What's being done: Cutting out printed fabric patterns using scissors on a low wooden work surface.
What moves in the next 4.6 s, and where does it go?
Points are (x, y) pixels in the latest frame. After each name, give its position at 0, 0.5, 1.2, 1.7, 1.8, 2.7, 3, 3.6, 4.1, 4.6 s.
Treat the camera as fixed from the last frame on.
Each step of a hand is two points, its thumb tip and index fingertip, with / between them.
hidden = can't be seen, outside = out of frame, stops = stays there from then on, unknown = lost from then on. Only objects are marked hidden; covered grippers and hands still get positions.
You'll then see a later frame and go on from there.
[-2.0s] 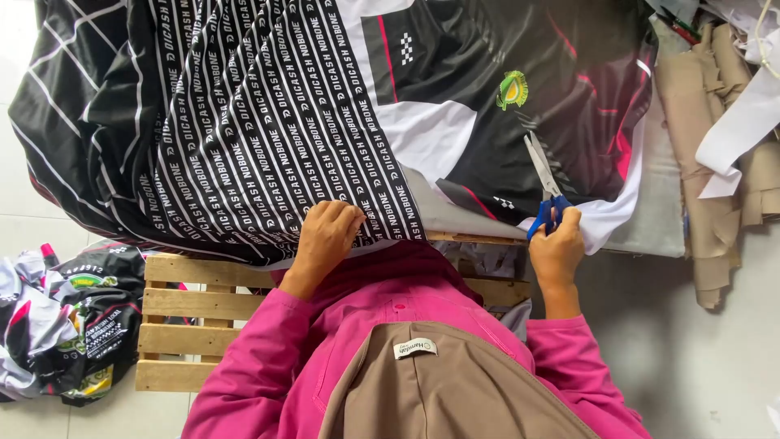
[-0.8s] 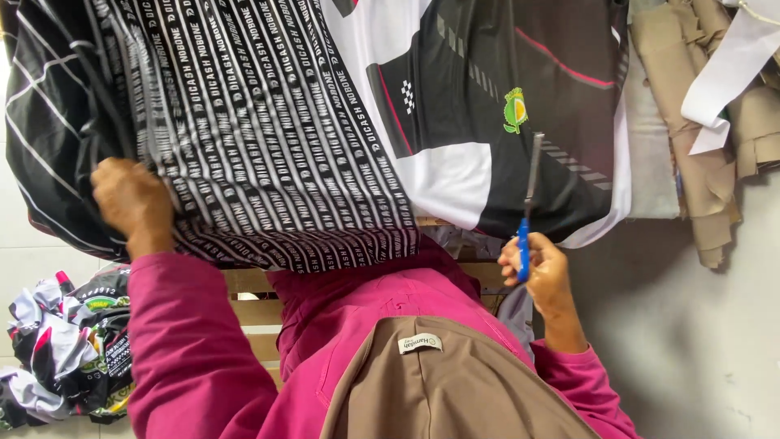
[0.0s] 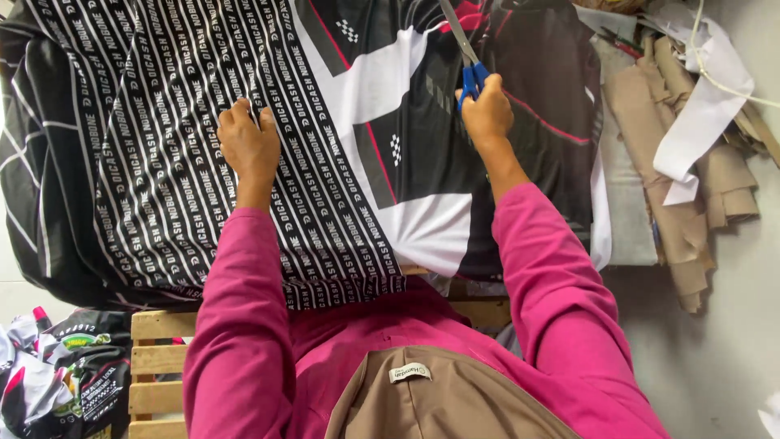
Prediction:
blue-handled scissors: (469, 59) (485, 42) (450, 239) (432, 288) (428, 285) (416, 275) (417, 275) (408, 262) (407, 260) (394, 243)
black and white printed fabric sheet: (323, 146) (326, 143) (331, 172) (334, 180) (334, 180) (329, 184) (329, 184) (328, 186) stops
left hand: (264, 109)/(244, 102) (219, 68)/(224, 72) (188, 180)/(187, 188) (358, 222)/(326, 193) (358, 224)/(324, 195) stops
right hand: (463, 92)/(482, 89) (488, 75)/(499, 57) (454, 267)/(450, 266) (442, 312)/(443, 323) (436, 305)/(436, 319) (417, 294)/(424, 305) (417, 294)/(425, 305) (405, 276)/(413, 290) (403, 274)/(412, 287) (391, 253)/(400, 270)

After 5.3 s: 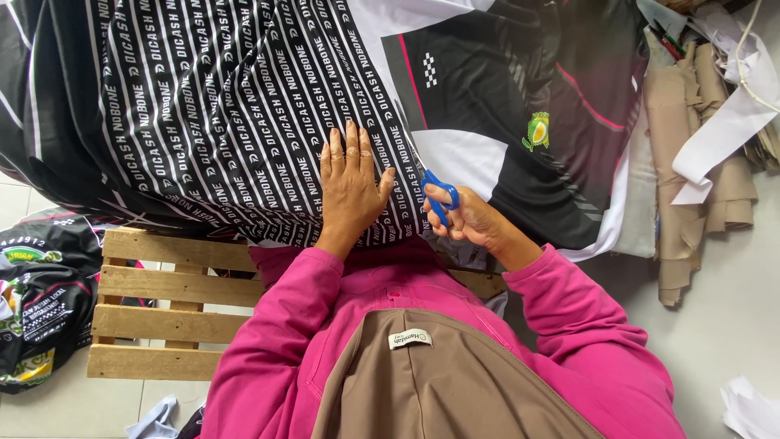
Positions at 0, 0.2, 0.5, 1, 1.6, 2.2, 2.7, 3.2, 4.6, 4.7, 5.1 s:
blue-handled scissors: (427, 176) (424, 171) (424, 171) (417, 150) (416, 149) (433, 164) (595, 160) (608, 164) (569, 224) (508, 238) (475, 240)
black and white printed fabric sheet: (366, 122) (364, 122) (364, 122) (364, 121) (363, 120) (359, 102) (375, 65) (378, 74) (386, 99) (387, 103) (402, 110)
left hand: (391, 170)/(363, 130) (391, 170)/(362, 131) (391, 171)/(362, 132) (390, 171)/(362, 131) (391, 170)/(363, 131) (393, 170)/(365, 130) (383, 169)/(378, 147) (389, 168)/(384, 167) (152, 117)/(139, 120) (124, 129)/(113, 134) (384, 164)/(390, 163)
right hand: (425, 182)/(425, 207) (423, 177)/(422, 202) (420, 180)/(423, 202) (416, 157)/(415, 185) (414, 159)/(418, 181) (427, 180)/(435, 200) (573, 184)/(596, 184) (589, 182)/(616, 186) (549, 246)/(541, 237) (502, 260)/(496, 256) (468, 264)/(467, 270)

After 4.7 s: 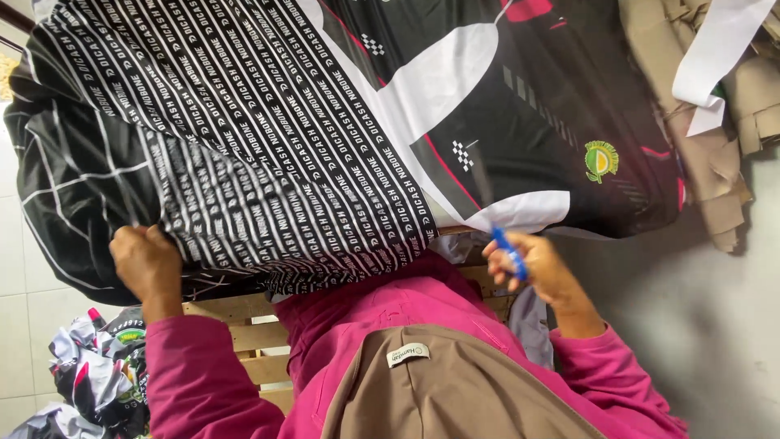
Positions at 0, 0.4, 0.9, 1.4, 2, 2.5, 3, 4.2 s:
blue-handled scissors: (497, 232) (463, 243) (457, 244) (445, 233) (446, 229) (436, 221) (436, 220) (428, 204)
black and white printed fabric sheet: (360, 134) (356, 143) (364, 146) (363, 151) (358, 152) (353, 153) stops
left hand: (149, 230)/(142, 235) (356, 196)/(360, 193) (404, 191)/(391, 159) (400, 191)/(385, 158) stops
right hand: (496, 256)/(491, 253) (459, 269)/(464, 274) (465, 262)/(461, 286) (439, 247)/(447, 262) (441, 245)/(451, 259) (431, 230)/(440, 247) (431, 232)/(441, 249) (421, 213)/(434, 230)

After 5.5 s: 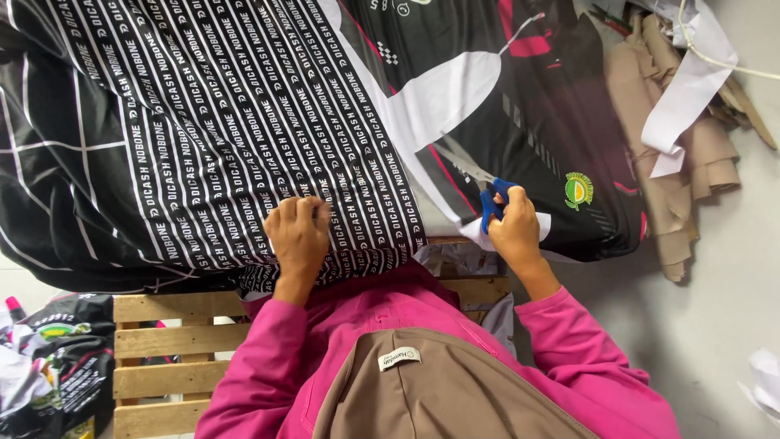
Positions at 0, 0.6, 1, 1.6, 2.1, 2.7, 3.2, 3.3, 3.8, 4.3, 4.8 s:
blue-handled scissors: (484, 180) (566, 196) (517, 219) (475, 246) (553, 189) (557, 189) (569, 158) (547, 135) (500, 148) (473, 259) (457, 243)
black and white printed fabric sheet: (360, 137) (364, 138) (359, 154) (365, 152) (339, 134) (351, 116) (361, 113) (368, 108) (366, 113) (364, 139) (366, 144)
left hand: (330, 205)/(319, 202) (360, 278)/(355, 275) (414, 267)/(415, 257) (420, 260)/(414, 257) (149, 176)/(135, 179) (123, 192)/(117, 198) (373, 250)/(371, 239) (412, 248)/(411, 239) (426, 256)/(419, 259) (365, 172)/(338, 143) (362, 174)/(334, 144)
right hand: (488, 212)/(502, 199) (548, 223)/(564, 217) (497, 247)/(505, 242) (473, 275)/(472, 273) (533, 220)/(555, 221) (555, 215)/(568, 218) (535, 183)/(553, 180) (516, 165)/(528, 162) (482, 178)/(484, 177) (479, 281)/(487, 290) (461, 261)/(466, 271)

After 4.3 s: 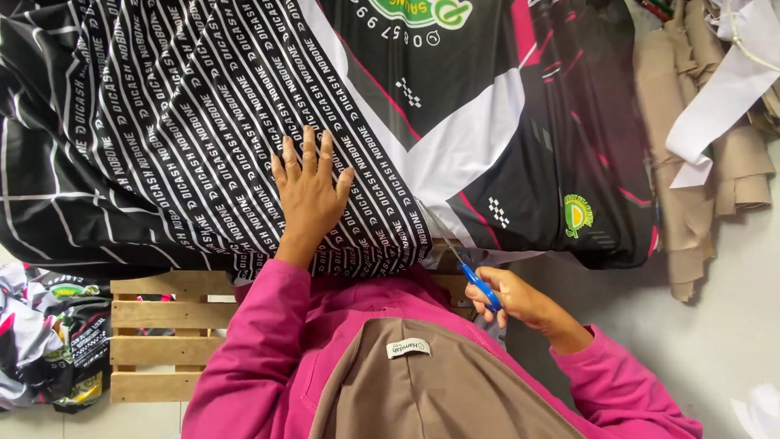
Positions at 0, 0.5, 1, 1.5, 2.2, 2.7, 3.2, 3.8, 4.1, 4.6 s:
blue-handled scissors: (463, 265) (447, 248) (444, 244) (445, 245) (434, 232) (432, 223) (424, 214) (420, 207) (416, 202) (415, 195)
right hand: (467, 289)/(475, 298) (448, 267)/(454, 276) (443, 263)/(452, 273) (441, 265)/(454, 274) (431, 248)/(441, 259) (430, 237)/(438, 251) (422, 230)/(432, 242) (416, 217)/(426, 233) (411, 210)/(423, 228) (411, 207)/(423, 224)

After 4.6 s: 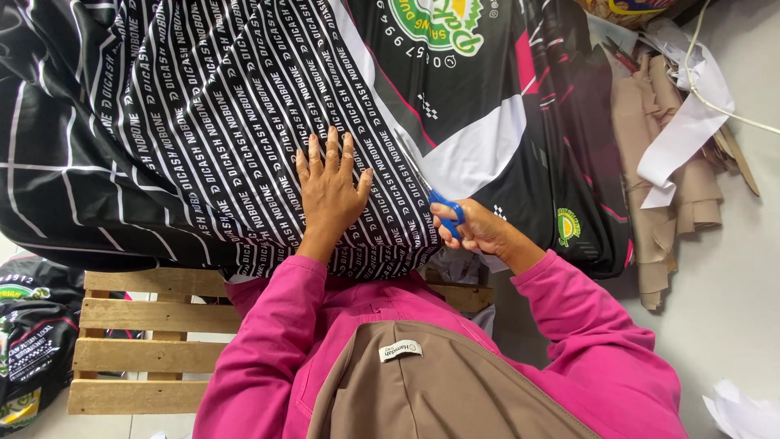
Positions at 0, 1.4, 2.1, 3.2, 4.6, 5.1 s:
blue-handled scissors: (433, 194) (412, 164) (406, 151) (455, 141) (638, 183) (531, 176)
black and white printed fabric sheet: (368, 137) (362, 135) (362, 134) (347, 110) (382, 113) (377, 108)
left hand: (369, 171)/(348, 136) (369, 170)/(347, 135) (368, 170)/(348, 136) (369, 168)/(348, 133) (421, 255)/(419, 257) (201, 145)/(183, 147)
right hand: (430, 204)/(437, 222) (410, 172)/(417, 194) (402, 156)/(407, 181) (438, 168)/(453, 173) (630, 188)/(637, 200) (530, 184)/(547, 188)

